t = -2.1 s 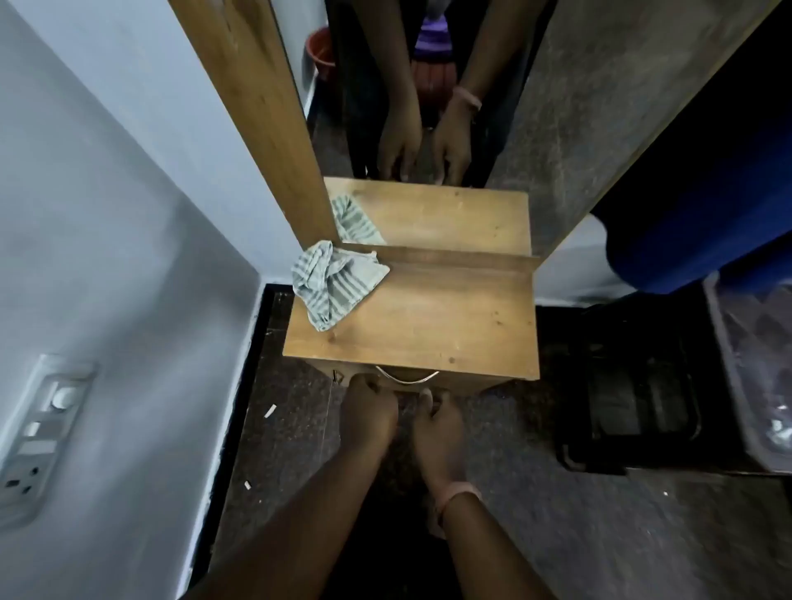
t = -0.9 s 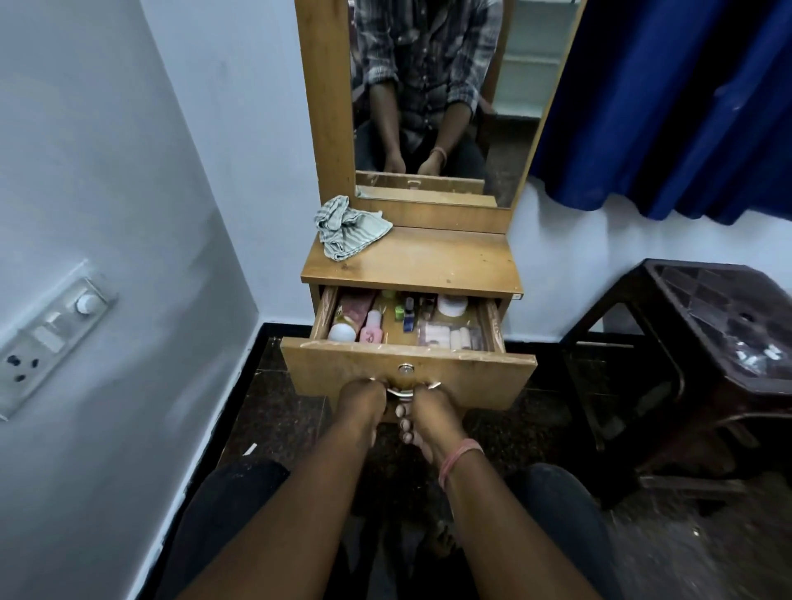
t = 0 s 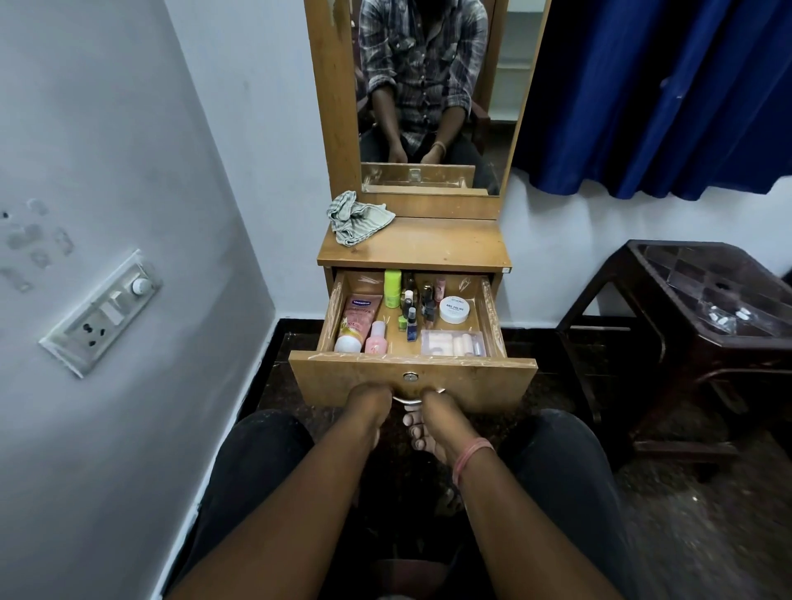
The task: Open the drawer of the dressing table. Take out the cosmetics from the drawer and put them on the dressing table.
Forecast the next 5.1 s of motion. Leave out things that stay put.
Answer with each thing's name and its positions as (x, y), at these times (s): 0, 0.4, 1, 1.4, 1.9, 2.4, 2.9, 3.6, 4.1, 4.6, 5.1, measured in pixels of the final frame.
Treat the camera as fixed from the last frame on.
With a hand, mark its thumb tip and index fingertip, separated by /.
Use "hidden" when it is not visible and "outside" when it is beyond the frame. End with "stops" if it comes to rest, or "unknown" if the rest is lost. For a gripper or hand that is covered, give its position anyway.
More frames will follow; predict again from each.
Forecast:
neon green bottle: (392, 288) (392, 288) (392, 288) (392, 288) (392, 288) (392, 288) (389, 269) (365, 286) (356, 294) (381, 224) (395, 203)
left hand: (391, 390)/(397, 392) (391, 394)/(402, 398) (393, 398)/(402, 400) (394, 399)/(404, 402) (396, 396)/(404, 410) (369, 315)/(377, 328) (317, 214)/(309, 223) (376, 221)/(340, 205) (363, 219)/(335, 208) (352, 218)/(336, 212) (352, 217)/(334, 211)
right hand: (420, 405)/(406, 412) (421, 397)/(407, 416) (420, 397)/(408, 422) (418, 399)/(409, 425) (406, 397)/(402, 427) (420, 310)/(434, 337) (404, 298)/(398, 296) (380, 319)/(376, 297) (374, 294)/(363, 278) (375, 235)/(385, 220) (389, 209)/(401, 198)

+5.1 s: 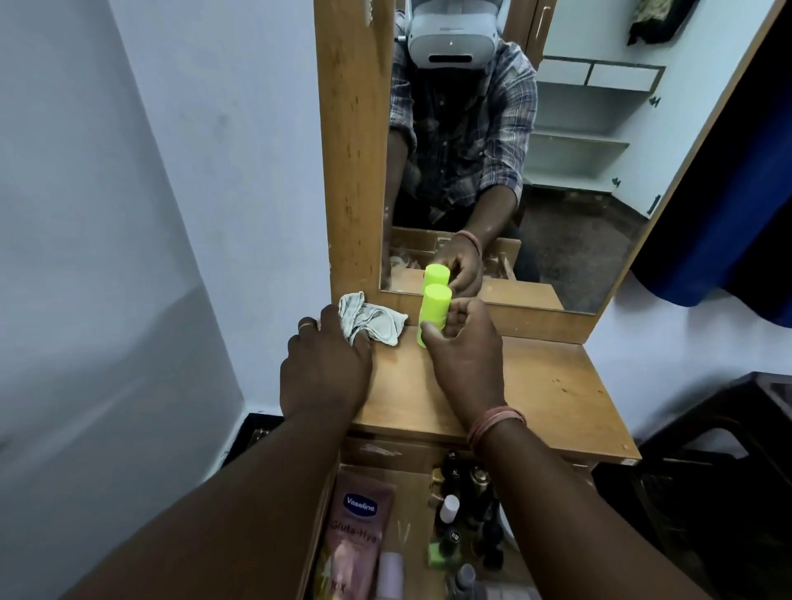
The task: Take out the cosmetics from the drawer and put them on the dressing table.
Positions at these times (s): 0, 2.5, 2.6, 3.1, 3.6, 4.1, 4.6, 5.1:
dark nail polish with white cap: (447, 513) (388, 432) (433, 377) (461, 321) stops
beige nail polish with black cap: (443, 484) (443, 484) (443, 484) (443, 484) (443, 484) (447, 482) (469, 342) (458, 341)
right hand: (423, 324)/(444, 308) (373, 448)/(411, 443) (419, 384)/(438, 394) (458, 316)/(464, 323) (464, 402)/(476, 419) (447, 475)/(448, 471) (481, 318)/(481, 318) (461, 318)/(472, 300)

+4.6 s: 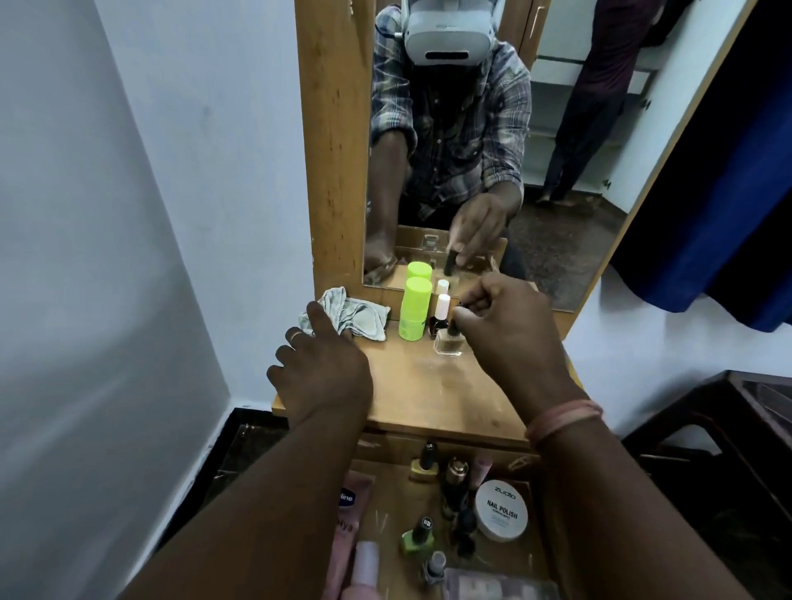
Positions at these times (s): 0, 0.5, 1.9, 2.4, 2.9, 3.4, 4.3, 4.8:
orange nail polish with black cap: (426, 464) (426, 464) (441, 354) stops
dark bottle with gold cap: (455, 479) (455, 479) (455, 479) (455, 479) hidden hidden (401, 342) (403, 342)
green nail polish with black cap: (417, 538) (417, 538) (417, 538) (417, 538) (417, 538) (417, 538) (417, 538) (414, 500)
right hand: (460, 313)/(459, 313) (441, 313)/(452, 295) (456, 325)/(442, 320) (454, 336)/(451, 333) (443, 496)/(433, 461) (424, 496)/(410, 461) (400, 316)/(391, 321) (397, 509)/(416, 513)

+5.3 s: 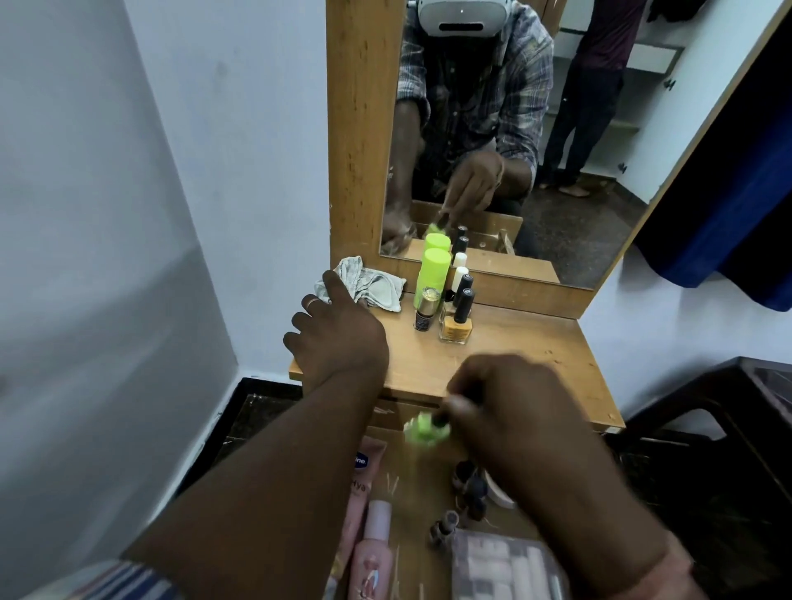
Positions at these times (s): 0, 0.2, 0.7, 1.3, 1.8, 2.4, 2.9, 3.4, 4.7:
green nail polish with black cap: (426, 429) (460, 345) (457, 338) stops
round clear brownish nail polish: (474, 492) (474, 492) (474, 492) (473, 464) (472, 437) (421, 332) stops
blue bottle with silver cap: (443, 529) (443, 529) (443, 529) (443, 529) (443, 529) (443, 529) (443, 529) (431, 529) (479, 281)
right hand: (437, 400)/(443, 408) (472, 322)/(471, 329) (452, 306)/(458, 308) (460, 468)/(488, 466) (473, 412)/(492, 420) (420, 314)/(416, 304) (445, 418)/(451, 421) (436, 513)/(434, 513) (516, 349)/(514, 357)

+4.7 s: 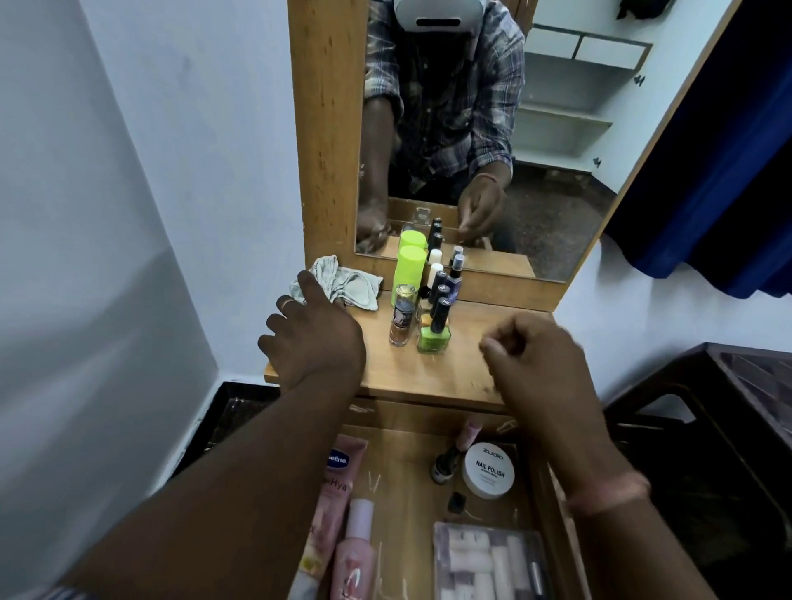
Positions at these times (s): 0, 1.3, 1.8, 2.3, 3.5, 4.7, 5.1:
dark nail polish with black cap: (443, 466) (455, 305) stops
small peach bottle with black cap: (455, 505) (455, 505) (477, 419) (499, 335) (474, 319) stops
pink lip balm tube: (467, 434) (467, 434) (467, 434) (467, 434) hidden (467, 336) (472, 336)
left hand: (337, 306)/(300, 282) (338, 306)/(301, 282) (349, 302)/(306, 273) (323, 326)/(285, 332) (324, 324)/(289, 324) stops
right hand: (490, 343)/(488, 351) (457, 288)/(458, 281) (438, 515)/(453, 493) (503, 332)/(501, 312) (464, 437)/(458, 420) (467, 330)/(469, 307) (466, 341)/(475, 318)

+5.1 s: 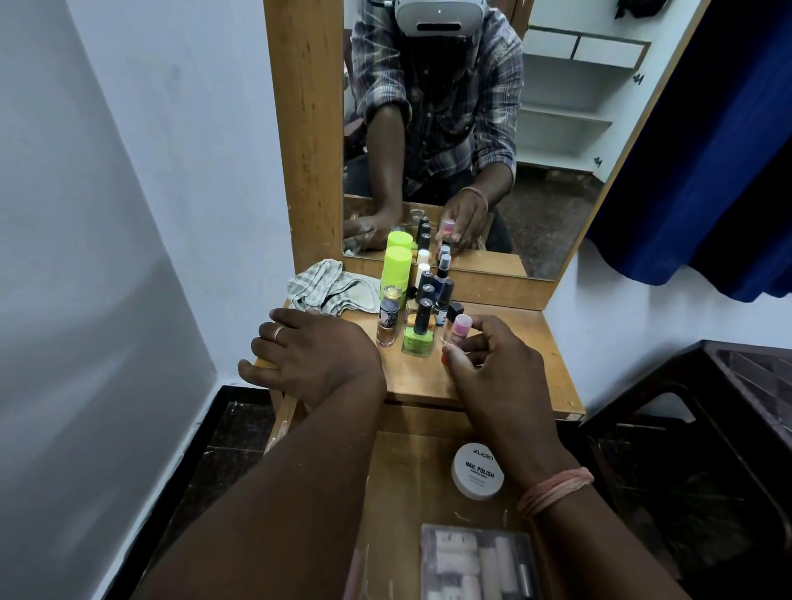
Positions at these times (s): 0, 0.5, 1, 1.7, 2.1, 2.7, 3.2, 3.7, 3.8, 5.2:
round white jar: (476, 471) (476, 471) (461, 478) (490, 373) stops
clear plastic box of fake nails: (476, 564) (476, 564) (476, 564) (476, 564) (467, 590) (575, 324) (508, 322) (501, 324) (500, 324) (491, 336)
pink bottle with pale cap: (355, 574) (355, 574) (355, 574) (355, 574) (355, 574) (355, 574) (355, 574) (355, 574) (355, 574) (327, 566)
left hand: (312, 328)/(276, 324) (311, 330)/(277, 324) (307, 331)/(271, 324) (310, 330)/(274, 321) (306, 331)/(274, 325) (309, 328)/(274, 327) (310, 328)/(274, 326) (310, 329)/(275, 328) (310, 330)/(277, 330) (269, 364)/(287, 389)
right hand: (451, 340)/(459, 317) (470, 449)/(486, 466) (443, 499)/(452, 459) (461, 431)/(491, 435) (457, 577)/(452, 513) (601, 326)/(581, 320) (526, 333)/(523, 333) (521, 337)/(545, 342) (517, 338)/(544, 348) (328, 541)/(350, 479)

